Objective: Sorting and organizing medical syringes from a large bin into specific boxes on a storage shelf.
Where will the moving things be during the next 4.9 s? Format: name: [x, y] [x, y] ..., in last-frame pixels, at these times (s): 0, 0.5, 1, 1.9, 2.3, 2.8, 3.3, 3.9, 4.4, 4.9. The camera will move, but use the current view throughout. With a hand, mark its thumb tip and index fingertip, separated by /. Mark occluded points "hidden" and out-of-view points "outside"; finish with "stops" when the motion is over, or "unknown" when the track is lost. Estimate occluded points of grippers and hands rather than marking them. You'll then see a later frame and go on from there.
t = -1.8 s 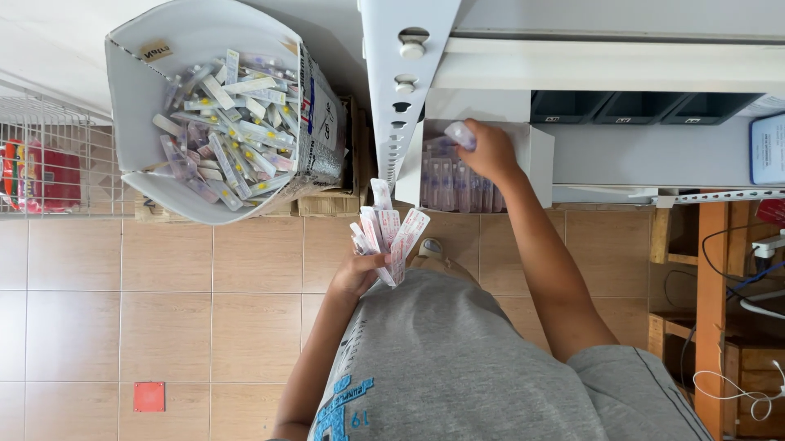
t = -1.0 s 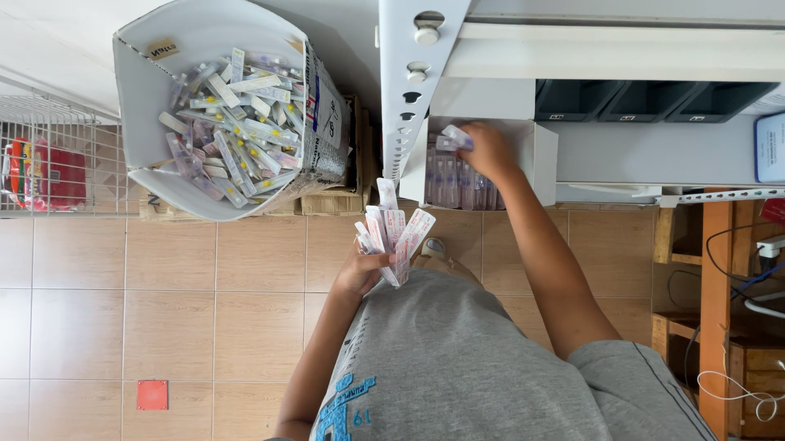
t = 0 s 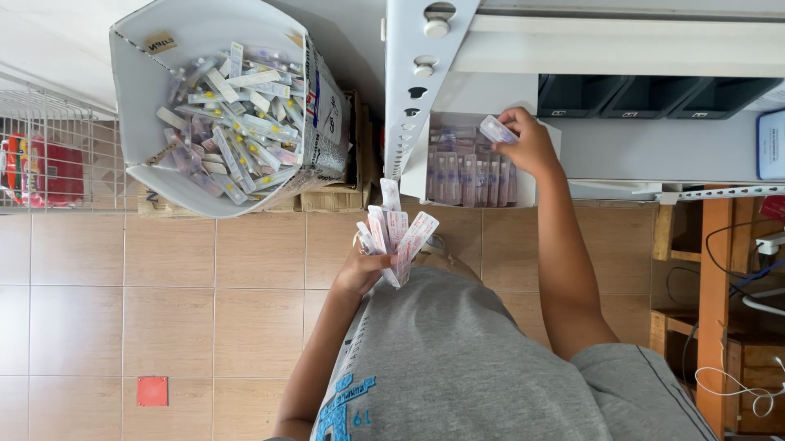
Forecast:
fanned bunch of pink-printed syringe packets: [394, 239] [395, 240] [394, 238] [408, 230] [424, 245] [423, 250] [420, 254] [423, 252] [423, 259] [424, 260]
clear purple syringe packet: [417, 235] [419, 237] [418, 235] [436, 224] [444, 247] [456, 236] [490, 152] [490, 149] hidden hidden
clear purple syringe packet: hidden hidden hidden hidden [431, 208] [443, 219] [435, 226] [441, 219] [477, 159] [440, 146]
left hand: [394, 260]/[395, 225] [395, 260]/[398, 227] [394, 260]/[395, 222] [414, 251]/[411, 219] [423, 269]/[429, 231] [424, 276]/[437, 243] [423, 281]/[432, 237] [428, 272]/[438, 244] [429, 281]/[445, 240] [427, 283]/[439, 247]
right hand: [493, 147]/[502, 121] [491, 151]/[484, 127] [500, 143]/[502, 124] [467, 180]/[465, 167] [452, 257]/[441, 225] [472, 237]/[467, 216] [460, 177]/[468, 169] [454, 228]/[440, 210] [487, 148]/[484, 138] [456, 165]/[435, 151]

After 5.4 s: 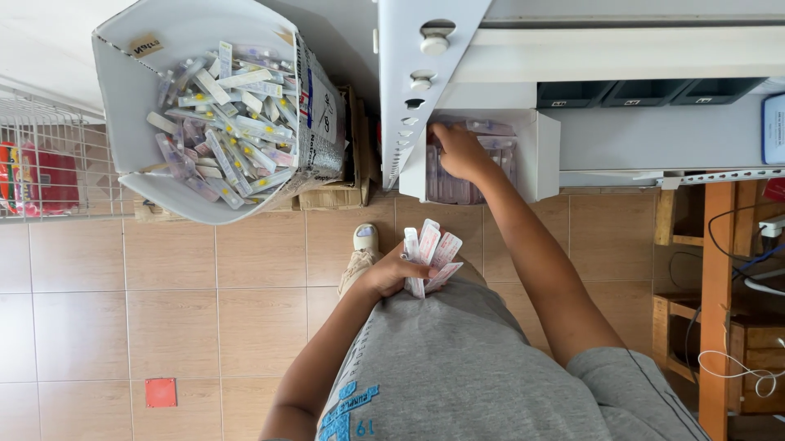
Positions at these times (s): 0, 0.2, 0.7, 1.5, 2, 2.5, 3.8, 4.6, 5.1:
fanned bunch of pink-printed syringe packets: [428, 255] [429, 252] [421, 237] [399, 215] [406, 217] [404, 216] [417, 229] [412, 223] [420, 229]
clear purple syringe packet: hidden hidden hidden hidden hidden hidden hidden [435, 217] [482, 162]
left hand: [432, 276]/[442, 241] [432, 273]/[440, 239] [426, 248]/[429, 223] [415, 220]/[413, 201] [417, 223]/[416, 201] [417, 221]/[413, 202] [434, 234]/[431, 225] [426, 219]/[428, 205] [427, 221]/[429, 216]
right hand: [448, 151]/[432, 132] [454, 145]/[434, 128] [474, 171]/[466, 156] [461, 178]/[461, 168] [446, 186]/[459, 179] [467, 168]/[455, 162] [451, 179]/[463, 160] [437, 227]/[432, 210] [479, 161]/[491, 157]

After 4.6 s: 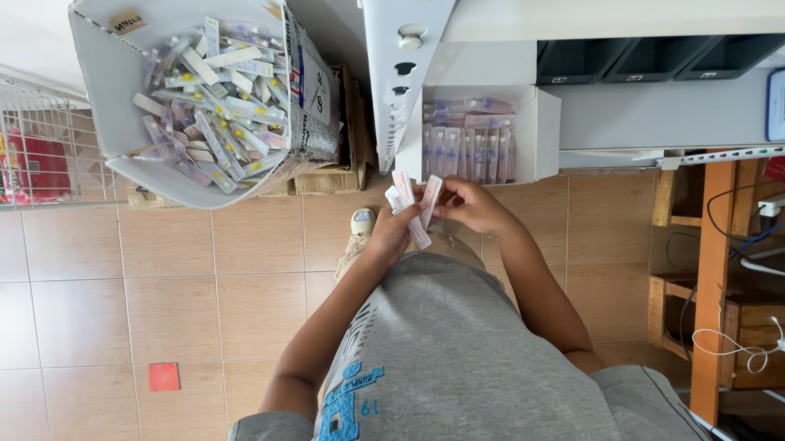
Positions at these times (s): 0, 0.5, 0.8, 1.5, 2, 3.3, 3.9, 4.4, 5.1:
fanned bunch of pink-printed syringe packets: [408, 208] [417, 214] [417, 213] [412, 208] [411, 207] [413, 206] [417, 213] [459, 188] hidden
clear purple syringe packet: [429, 200] [479, 143] [476, 150] [482, 156] [482, 156] [482, 156] [482, 156] hidden hidden
clear purple syringe packet: hidden hidden hidden [431, 203] [519, 136] hidden hidden hidden hidden
clear purple syringe packet: hidden hidden hidden hidden [416, 195] [438, 190] [506, 154] hidden hidden
left hand: [422, 204]/[424, 190] [424, 206]/[426, 201] [424, 203]/[427, 199] [424, 205]/[419, 194] [423, 208]/[418, 198] [436, 218]/[428, 200] [416, 200]/[424, 189] [428, 202]/[431, 182] [453, 224]/[459, 215]
right hand: [434, 212]/[429, 195] [476, 144]/[488, 139] [479, 156]/[475, 152] [436, 201]/[431, 190] [512, 144]/[511, 128] [441, 198]/[448, 188] [499, 156]/[506, 154] [457, 184]/[466, 169] [531, 164]/[530, 163]

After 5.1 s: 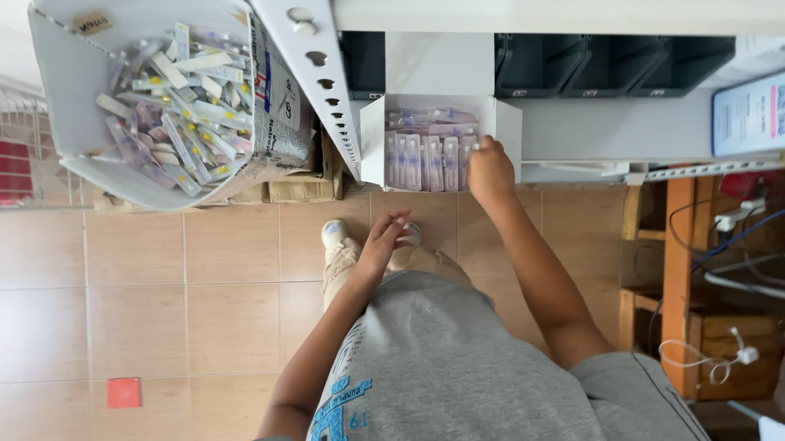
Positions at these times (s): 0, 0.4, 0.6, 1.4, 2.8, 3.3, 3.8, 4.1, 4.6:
stack of purple syringe packets: hidden hidden hidden hidden [108, 132] [74, 153] [79, 173] [102, 196] [72, 205]
left hand: [399, 221]/[407, 213] [340, 228]/[349, 222] [274, 239]/[283, 232] [83, 252]/[94, 246] [31, 181]/[44, 178] [76, 157]/[100, 142] [93, 162]/[110, 141] [122, 178]/[136, 170] [81, 207]/[101, 165]
right hand: [479, 165]/[478, 164] [389, 221]/[403, 220] [315, 252]/[328, 252] [109, 184]/[74, 146] [105, 141]/[104, 125] [66, 151]/[75, 144] [54, 197]/[57, 182] [64, 216]/[80, 198] outside/[47, 152]

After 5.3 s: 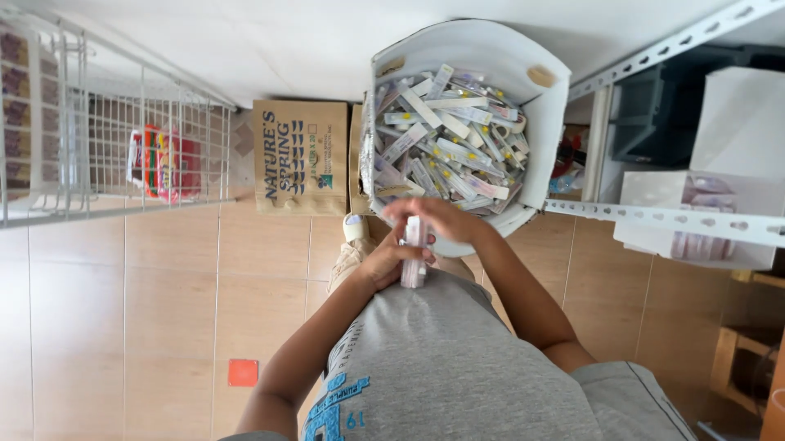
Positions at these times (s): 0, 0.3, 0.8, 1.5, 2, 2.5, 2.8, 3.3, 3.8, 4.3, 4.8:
stack of purple syringe packets: [415, 251] [379, 239] [374, 234] [372, 239] [366, 242] [367, 242] [371, 242] [370, 241] [377, 238] [377, 233] [400, 227]
small handful of purple syringe packets: hidden hidden hidden hidden hidden hidden hidden hidden hidden [444, 205] [438, 236]
left hand: [424, 257]/[424, 215] [391, 245]/[376, 203] [375, 229]/[363, 197] [382, 232]/[364, 196] [371, 231]/[359, 202] [371, 229]/[362, 202] [374, 229]/[364, 202] [374, 228]/[364, 201] [381, 224]/[375, 198] [383, 223]/[375, 195] [412, 217]/[397, 186]
right hand: [413, 199]/[390, 206] [409, 175]/[401, 142] [455, 195]/[449, 173] [433, 182]/[434, 155] [427, 180]/[426, 179] [418, 187]/[426, 189] [404, 207]/[417, 198] [407, 217]/[410, 191] [407, 221]/[405, 193] [440, 209]/[430, 187] [433, 241]/[424, 218]

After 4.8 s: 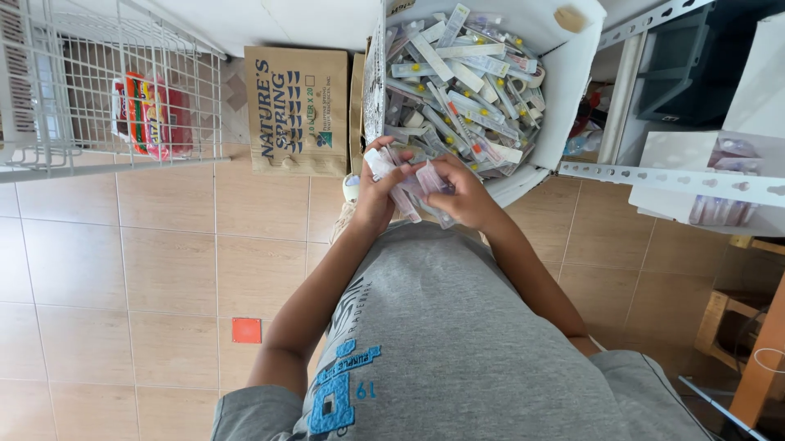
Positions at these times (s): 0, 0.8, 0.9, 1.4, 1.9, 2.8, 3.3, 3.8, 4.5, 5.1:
stack of purple syringe packets: [392, 181] [409, 194] [415, 197] [373, 197] [359, 201] [369, 199] [378, 195] [405, 203] [398, 213] [405, 224]
handful of pink-printed syringe packets: hidden hidden hidden hidden hidden [482, 142] [509, 128] [478, 172] [415, 223] [409, 230]
left hand: [405, 171]/[390, 138] [404, 186]/[415, 143] [400, 186]/[417, 143] [349, 193]/[370, 141] [334, 201]/[349, 152] [346, 191]/[365, 147] [356, 185]/[377, 142] [403, 211]/[398, 146] [397, 222]/[406, 161] [392, 230]/[411, 186]
right hand: [427, 197]/[417, 172] [413, 175]/[416, 140] [443, 169]/[428, 132] [441, 197]/[449, 179] [407, 167]/[409, 155] [482, 162]/[492, 141] [499, 152]/[508, 133] [466, 189]/[462, 147] [413, 212]/[421, 170] [457, 140]/[453, 142]

